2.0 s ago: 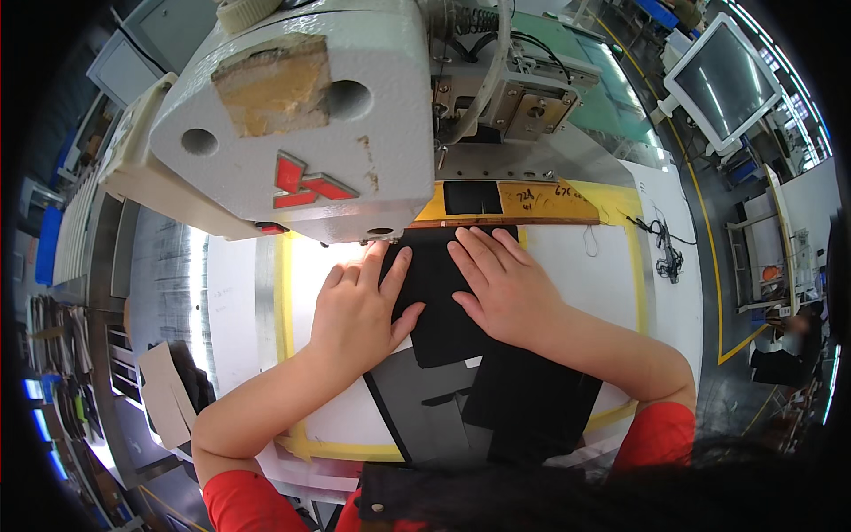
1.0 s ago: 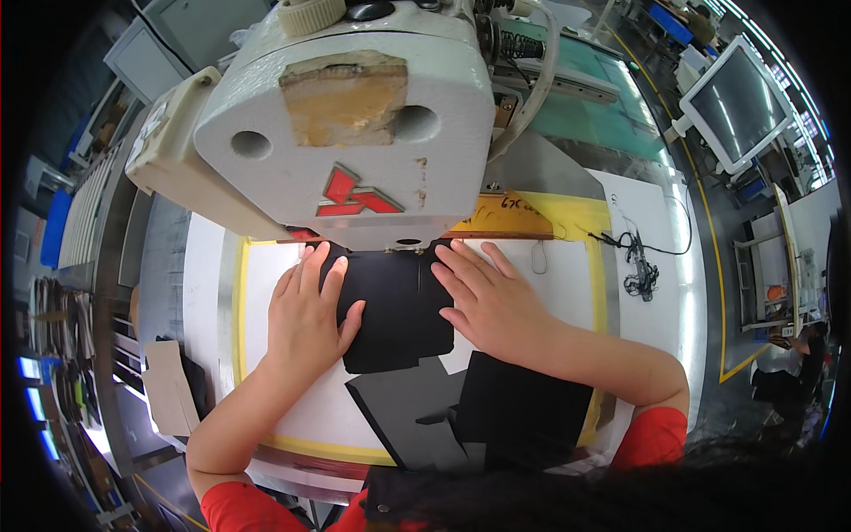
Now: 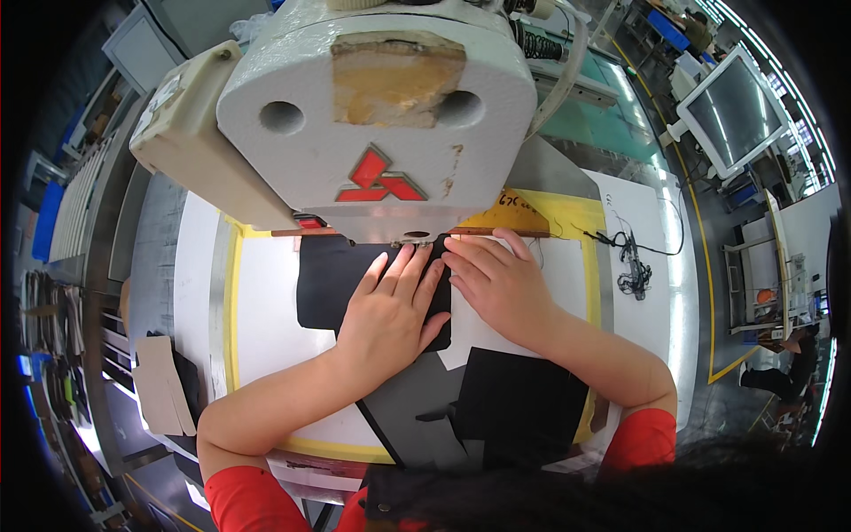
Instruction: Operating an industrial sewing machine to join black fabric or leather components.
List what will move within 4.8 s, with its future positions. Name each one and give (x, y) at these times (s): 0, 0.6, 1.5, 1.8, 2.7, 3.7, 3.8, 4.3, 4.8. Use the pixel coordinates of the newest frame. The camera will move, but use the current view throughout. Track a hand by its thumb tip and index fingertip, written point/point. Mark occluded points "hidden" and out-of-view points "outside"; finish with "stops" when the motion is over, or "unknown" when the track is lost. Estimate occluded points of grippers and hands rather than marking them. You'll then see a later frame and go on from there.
black fabric panel assembly: (359, 286) (357, 286) (357, 287) (357, 287) (359, 291) (383, 276) (385, 271) (377, 297) (633, 345)
right hand: (457, 278)/(448, 252) (440, 229)/(441, 224) (458, 283)/(449, 262) (457, 281)/(449, 262) (452, 294)/(447, 280) (416, 336)/(401, 300) (407, 337)/(388, 302) (385, 379)/(368, 346) (727, 343)/(725, 343)

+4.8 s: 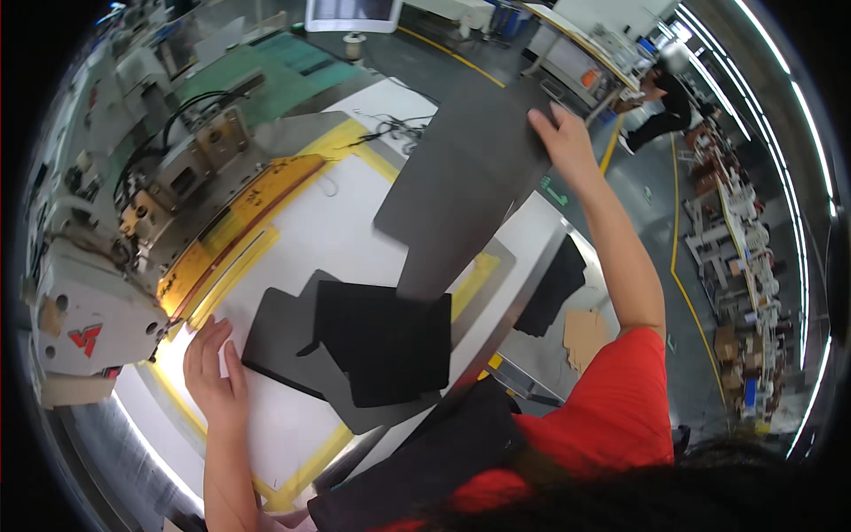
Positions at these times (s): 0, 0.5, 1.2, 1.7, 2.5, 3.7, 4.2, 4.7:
black fabric panel assembly: (463, 180) (588, 187) hidden hidden hidden hidden hidden hidden
tan cardboard pattern: outside outside outside outside (320, 434) hidden hidden hidden
left hand: (225, 342)/(226, 328) (286, 340)/(278, 313) (311, 402)/(285, 380) outside (256, 489)/(250, 464) (228, 506)/(212, 490) outside outside
right hand: (530, 108)/(536, 112) (584, 209)/(584, 202) (512, 158)/(502, 153) (262, 335)/(259, 338) (378, 388)/(349, 373) (517, 135)/(508, 127) (227, 345)/(224, 357) (227, 324)/(222, 330)

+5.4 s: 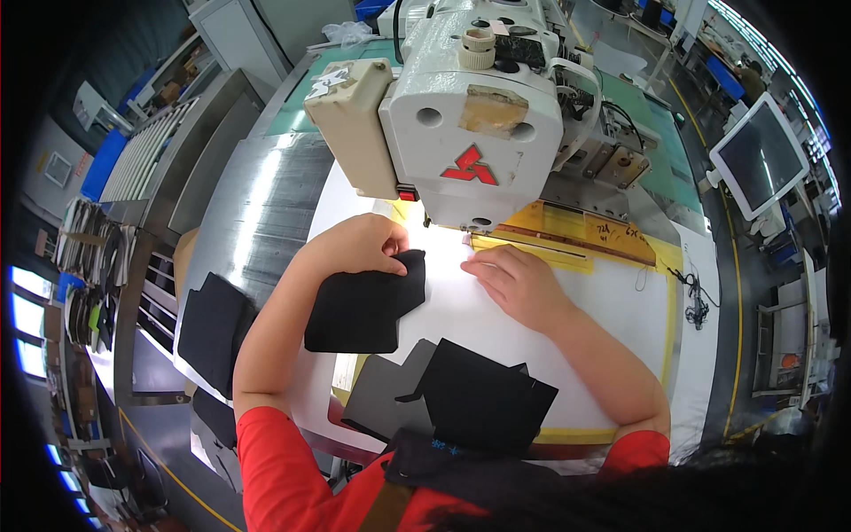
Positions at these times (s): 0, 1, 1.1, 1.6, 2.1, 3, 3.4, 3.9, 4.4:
black fabric panel: (362, 303) (431, 269) (473, 264) (543, 252) (558, 245) (551, 243) (554, 239) stops
left hand: (399, 279)/(393, 258) (415, 216)/(402, 215) (429, 259)/(411, 261) (512, 303)/(526, 262) (537, 283)/(543, 237) (535, 287)/(535, 238) (514, 307)/(520, 249) stops
right hand: (482, 278)/(466, 269) (479, 284)/(468, 268) (530, 278)/(519, 260) (533, 307)/(551, 252) (531, 308)/(553, 253) (532, 305)/(550, 249) (537, 306)/(553, 251) (540, 314)/(567, 261) (541, 310)/(563, 260)

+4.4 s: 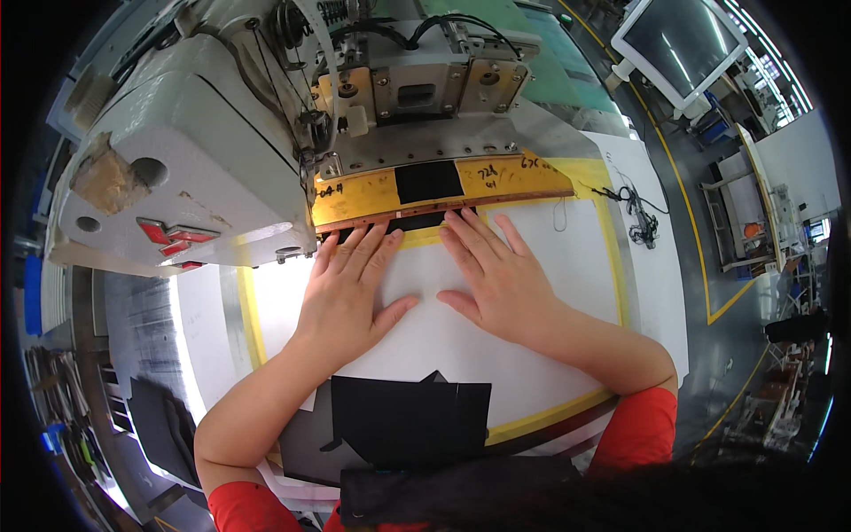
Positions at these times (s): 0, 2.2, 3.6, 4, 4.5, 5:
black notched fabric panel: (411, 420) (411, 420) (446, 410) (424, 336) (425, 287) (428, 286)
left hand: (412, 300)/(392, 230) (398, 307)/(373, 250) (417, 407)/(411, 372) (380, 311)/(382, 283) (381, 308)/(365, 260) (382, 305)/(363, 253)
right hand: (444, 294)/(449, 227) (449, 281)/(454, 230) (449, 398)/(447, 362) (413, 285)/(432, 278) (402, 231)/(431, 229) (411, 224)/(443, 218)

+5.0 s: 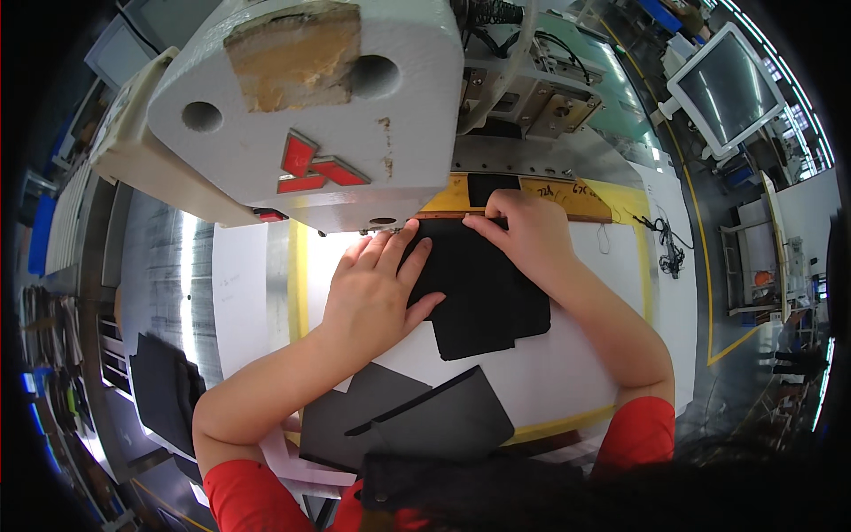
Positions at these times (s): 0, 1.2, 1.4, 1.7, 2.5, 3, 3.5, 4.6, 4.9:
black notched fabric panel: (479, 283) (457, 282) (458, 282) (454, 283) (458, 284) (456, 285) (455, 284) (462, 294) (469, 296)
left hand: (432, 296)/(423, 242) (427, 302)/(423, 243) (432, 304)/(424, 243) (434, 307)/(419, 245) (439, 313)/(424, 248) (437, 314)/(423, 246) (435, 312)/(420, 243) (431, 302)/(410, 247) (437, 293)/(422, 249)
right hand: (471, 222)/(501, 221) (477, 288)/(478, 240) (475, 287)/(478, 238) (478, 286)/(478, 235) (485, 286)/(479, 237) (482, 285)/(482, 237) (485, 286)/(479, 237) (498, 305)/(488, 260) (533, 274)/(519, 257)

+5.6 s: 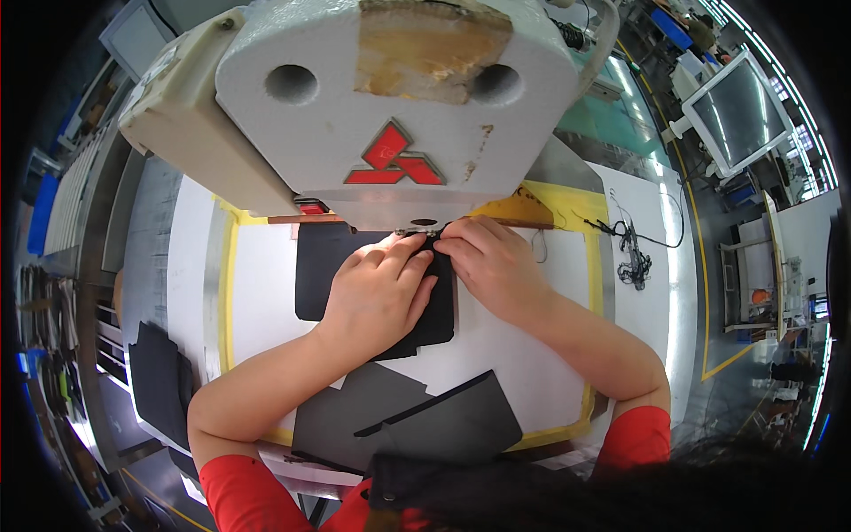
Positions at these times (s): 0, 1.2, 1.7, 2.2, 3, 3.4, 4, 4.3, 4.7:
black notched fabric panel: (366, 283) (370, 280) (370, 280) (370, 280) (370, 282) (365, 285) (381, 279) (386, 274) (382, 301)
right hand: (454, 260)/(443, 246) (463, 279)/(450, 248) (462, 280)/(449, 246) (467, 279)/(448, 250) (451, 288)/(444, 270) (433, 342)/(417, 314) (407, 338)/(385, 311) (404, 335)/(380, 306) (399, 378)/(376, 349)

